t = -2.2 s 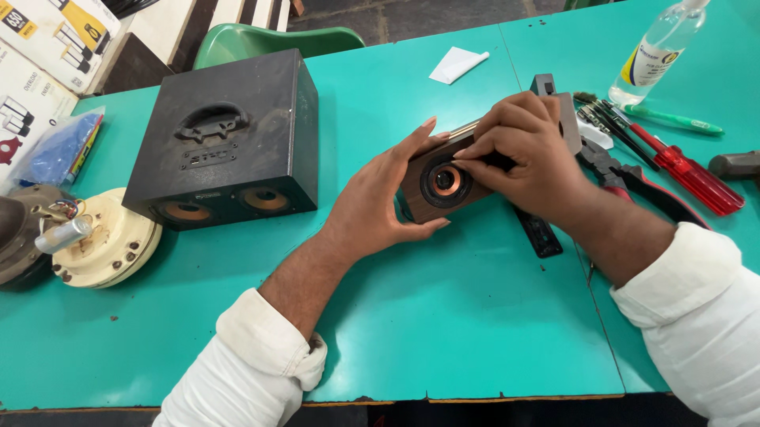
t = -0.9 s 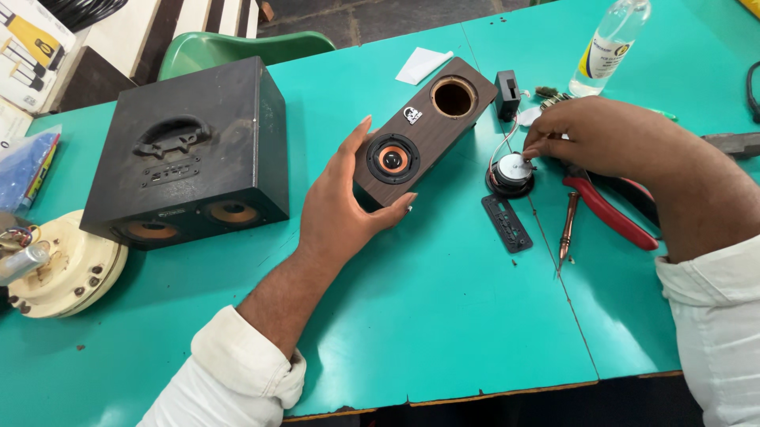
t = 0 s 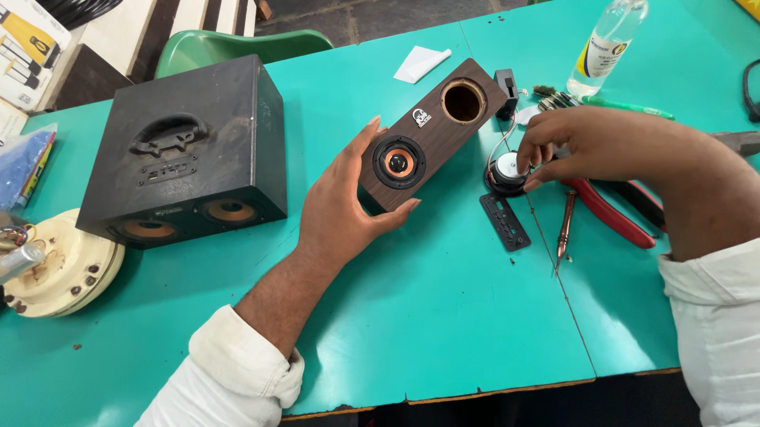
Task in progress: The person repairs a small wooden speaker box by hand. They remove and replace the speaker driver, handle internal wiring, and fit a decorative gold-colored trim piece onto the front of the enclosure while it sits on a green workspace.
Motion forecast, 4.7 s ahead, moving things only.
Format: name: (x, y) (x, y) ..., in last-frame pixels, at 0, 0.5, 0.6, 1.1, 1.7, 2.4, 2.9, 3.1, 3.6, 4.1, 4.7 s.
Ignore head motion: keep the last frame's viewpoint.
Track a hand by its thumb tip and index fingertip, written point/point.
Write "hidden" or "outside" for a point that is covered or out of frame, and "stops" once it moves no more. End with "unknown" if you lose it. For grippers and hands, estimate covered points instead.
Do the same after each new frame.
small wooden speaker box: (429, 134) (429, 136) (431, 136) (430, 135) (432, 137) (432, 134) (423, 143) (431, 147) (430, 143) (437, 148) (437, 151)
left hand: (417, 209)/(373, 123) (419, 210)/(374, 123) (418, 210)/(375, 122) (418, 211)/(375, 122) (421, 212)/(378, 123) (416, 208)/(376, 121) (411, 213)/(376, 132) (416, 217)/(383, 135) (418, 216)/(384, 132) (422, 220)/(394, 137) (422, 227)/(397, 142)
right hand: (522, 186)/(519, 172) (536, 152)/(540, 147) (535, 162)/(540, 159) (532, 156)/(533, 152) (528, 166)/(532, 159) (529, 165)/(530, 161) (522, 150)/(525, 146) (526, 130)/(528, 128) (495, 118)/(510, 102) (445, 187)/(430, 175) (442, 198)/(433, 186)

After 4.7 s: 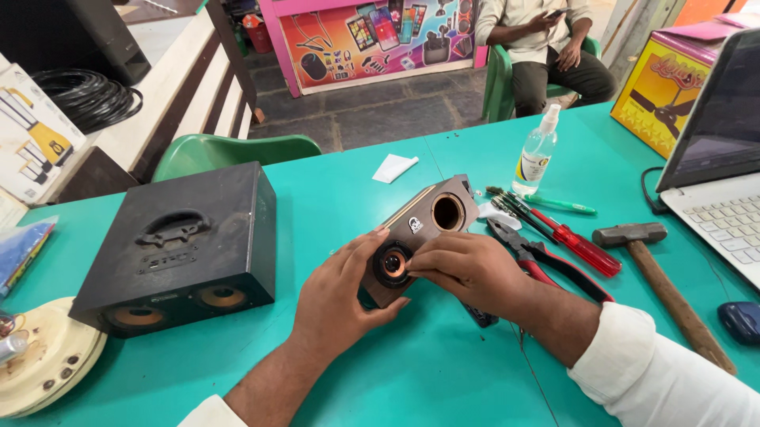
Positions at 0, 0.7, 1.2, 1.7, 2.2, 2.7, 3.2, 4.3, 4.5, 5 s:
small wooden speaker box: (416, 237) (429, 235) (401, 245) (409, 243) (410, 243) (411, 243) (414, 241) (427, 255) (426, 251) (420, 250)
left hand: (404, 303)/(382, 230) (416, 302)/(394, 229) (393, 310)/(367, 238) (401, 311)/(379, 242) (403, 311)/(380, 242) (403, 310)/(382, 241) (403, 312)/(384, 241) (396, 316)/(388, 241) stops
right hand: (421, 277)/(413, 266) (438, 277)/(424, 263) (413, 281)/(402, 270) (412, 297)/(399, 287) (412, 300)/(395, 290) (403, 305)/(398, 290) (401, 310)/(397, 293) (428, 258)/(433, 249) stops

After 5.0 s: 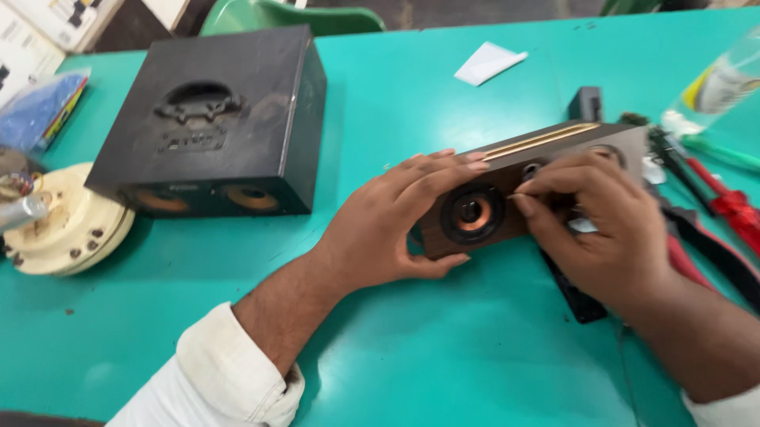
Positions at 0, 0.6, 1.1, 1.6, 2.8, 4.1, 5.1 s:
small wooden speaker box: (526, 186) (539, 174) (537, 175) (513, 189) (525, 183) stops
left hand: (465, 262)/(478, 167) (469, 255)/(484, 161) (467, 257)/(481, 162) (463, 267)/(453, 158) (476, 267)/(473, 156) stops
right hand: (524, 199)/(534, 185) (527, 201)/(537, 186) (525, 202)/(535, 186) (505, 207)/(510, 194) (485, 257)/(475, 241) (494, 257)/(473, 245) (477, 262)/(470, 244)

